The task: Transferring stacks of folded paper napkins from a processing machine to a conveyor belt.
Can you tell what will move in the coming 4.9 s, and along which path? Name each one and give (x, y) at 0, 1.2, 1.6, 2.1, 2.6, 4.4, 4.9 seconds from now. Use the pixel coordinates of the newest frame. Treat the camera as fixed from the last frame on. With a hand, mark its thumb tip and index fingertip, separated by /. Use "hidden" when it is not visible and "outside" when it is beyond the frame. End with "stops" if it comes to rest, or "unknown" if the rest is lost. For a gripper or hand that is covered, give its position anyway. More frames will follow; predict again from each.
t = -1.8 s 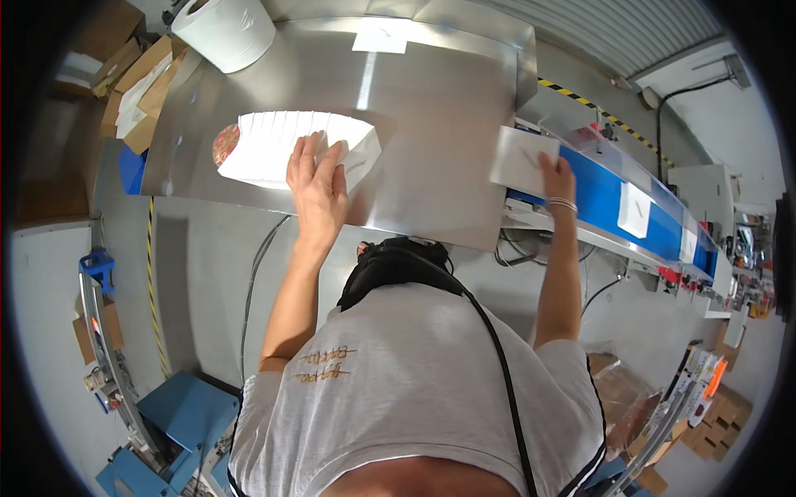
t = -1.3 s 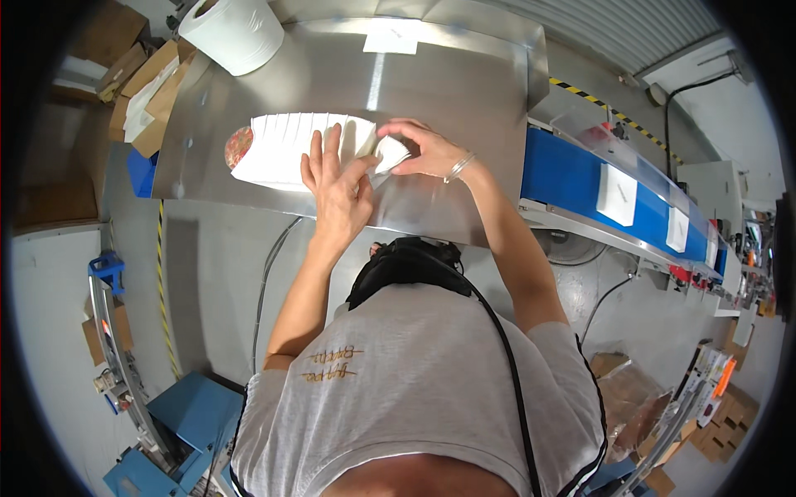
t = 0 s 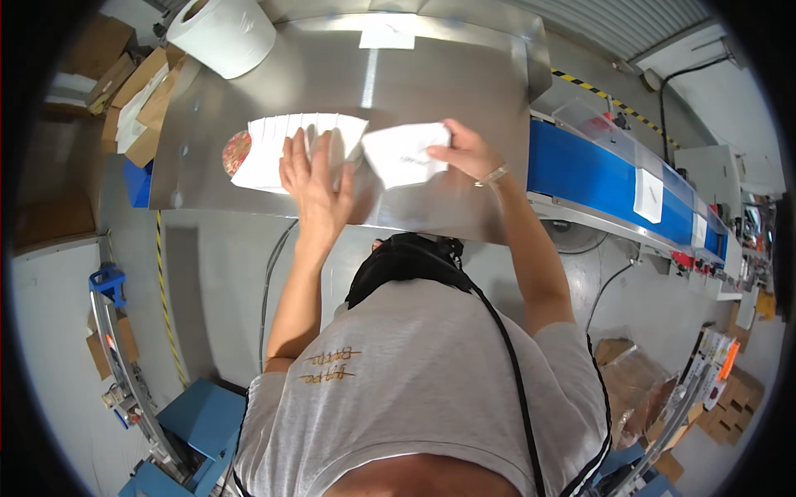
stack of folded white napkins: (405, 154) (681, 205) (681, 205) (681, 205) (681, 205) hidden hidden
stack of folded white napkins: (353, 137) (462, 145) (559, 150) (631, 181) (631, 181) (631, 181) hidden
stack of folded white napkins: hidden (345, 151) (345, 151) (351, 152) (558, 153) (667, 205) (667, 205)
stack of folded white napkins: hidden hidden hidden hidden hidden (291, 146) (547, 151)
left hand: (344, 169)/(335, 139) (317, 166)/(321, 139) (320, 168)/(326, 142) (331, 168)/(328, 149) (302, 162)/(304, 137) (284, 159)/(269, 134) (276, 164)/(277, 144)
right hand: (432, 151)/(428, 137) (479, 135)/(483, 131) (552, 142)/(578, 130) (369, 159)/(365, 136) (570, 148)/(585, 150) (360, 140)/(359, 127) (564, 145)/(580, 133)

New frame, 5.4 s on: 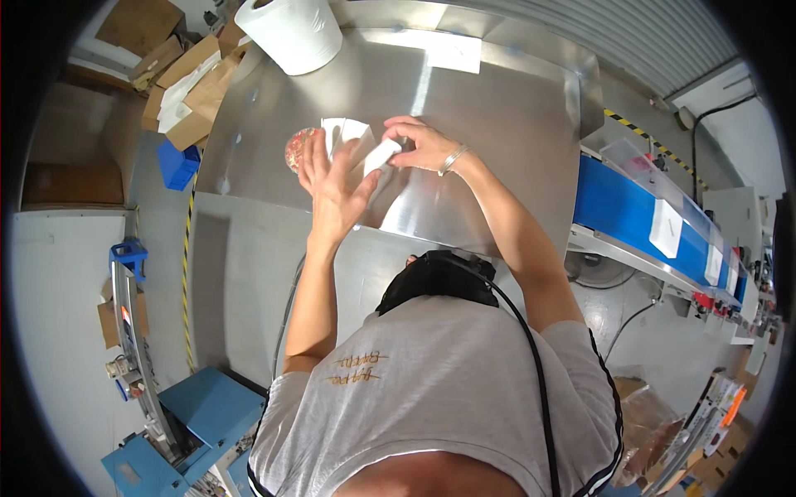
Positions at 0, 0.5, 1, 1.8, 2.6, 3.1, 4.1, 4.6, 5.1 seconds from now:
stack of folded white napkins: (379, 158) (557, 189) (648, 214) (682, 235) (682, 235) (682, 235) hidden hidden hidden
stack of folded white napkins: (356, 137) (436, 180) (549, 211) (554, 211) (695, 248) (695, 248) (695, 248) hidden hidden
stack of folded white napkins: (333, 132) (419, 153) (523, 187) (518, 184) (563, 229) (625, 203) (710, 260) (710, 260) hidden
left hand: (370, 175)/(351, 143) (404, 178)/(402, 145) (501, 215)/(517, 193) (495, 209)/(485, 178) (549, 229)/(558, 207) (538, 226)/(541, 202) (556, 219)/(566, 208) (556, 246)/(574, 232) (500, 469)/(515, 475)
right hand: (397, 161)/(387, 137) (573, 181)/(576, 178) (647, 208)/(665, 203) (546, 206)/(543, 190) (569, 229)/(571, 207) (655, 209)/(660, 214) (474, 310)/(472, 311) (434, 353)/(433, 349) (366, 401)/(366, 400)

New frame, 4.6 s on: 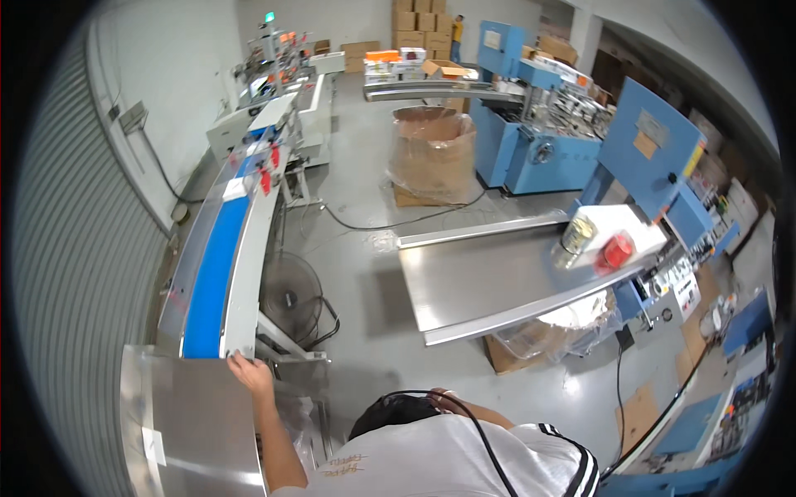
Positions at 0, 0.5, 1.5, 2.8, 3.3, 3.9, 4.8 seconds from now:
left hand: (252, 362)/(235, 351) (474, 288)/(470, 269) (502, 297)/(500, 297) (554, 273)/(548, 284) (545, 270)/(538, 278) (564, 274)/(546, 281) (571, 274)/(559, 280)
right hand: (424, 405)/(425, 406) (516, 429)/(518, 427) (548, 379)/(546, 382) (566, 395)/(564, 398) (572, 383)/(569, 386) (546, 416)/(543, 418) (530, 442)/(527, 444)

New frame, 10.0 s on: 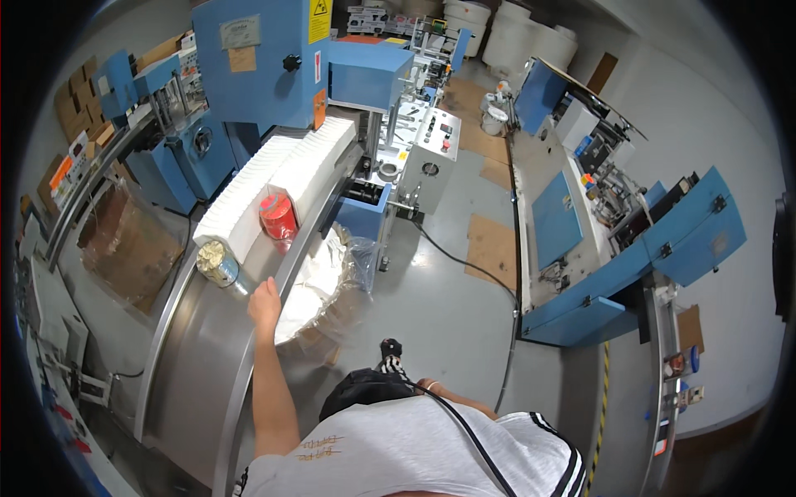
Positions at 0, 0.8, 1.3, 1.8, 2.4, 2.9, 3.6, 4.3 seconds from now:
right hand: (412, 388)/(413, 391) (406, 390)/(410, 387) (407, 392)/(411, 389) (408, 398)/(411, 392) (406, 390)/(404, 388) (405, 391)/(404, 387) (397, 383)/(396, 380) (399, 364)/(397, 362)

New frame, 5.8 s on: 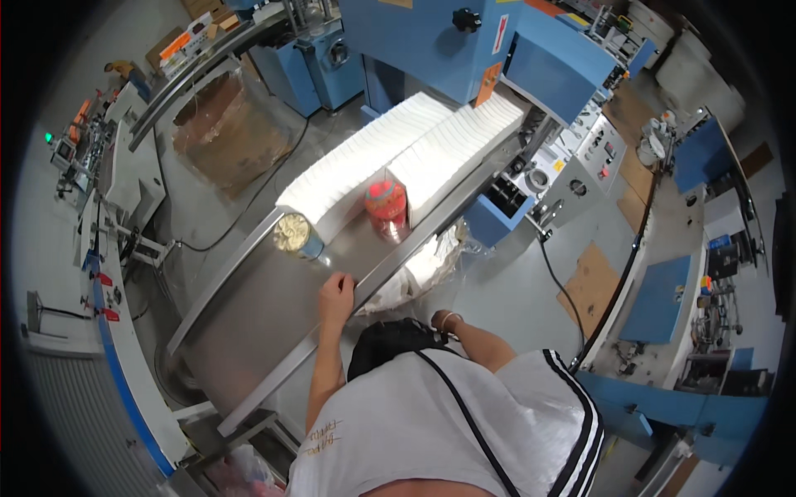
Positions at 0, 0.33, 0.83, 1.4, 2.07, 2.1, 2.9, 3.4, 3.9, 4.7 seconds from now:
left hand: (349, 277)/(347, 281) (351, 274)/(349, 278) (351, 271)/(348, 277) (348, 271)/(345, 278) (355, 272)/(353, 276) (356, 271)/(354, 276) (324, 282)/(328, 284) (315, 282)/(318, 284) (311, 280)/(314, 284) (271, 282)/(273, 284)
right hand: (437, 335)/(438, 330) (436, 332)/(437, 331) (430, 333)/(433, 332) (433, 338)/(436, 337) (441, 325)/(441, 321) (444, 319)/(444, 317) (354, 272)/(353, 258) (353, 269)/(357, 267) (348, 270)/(352, 269) (333, 283)/(338, 279)

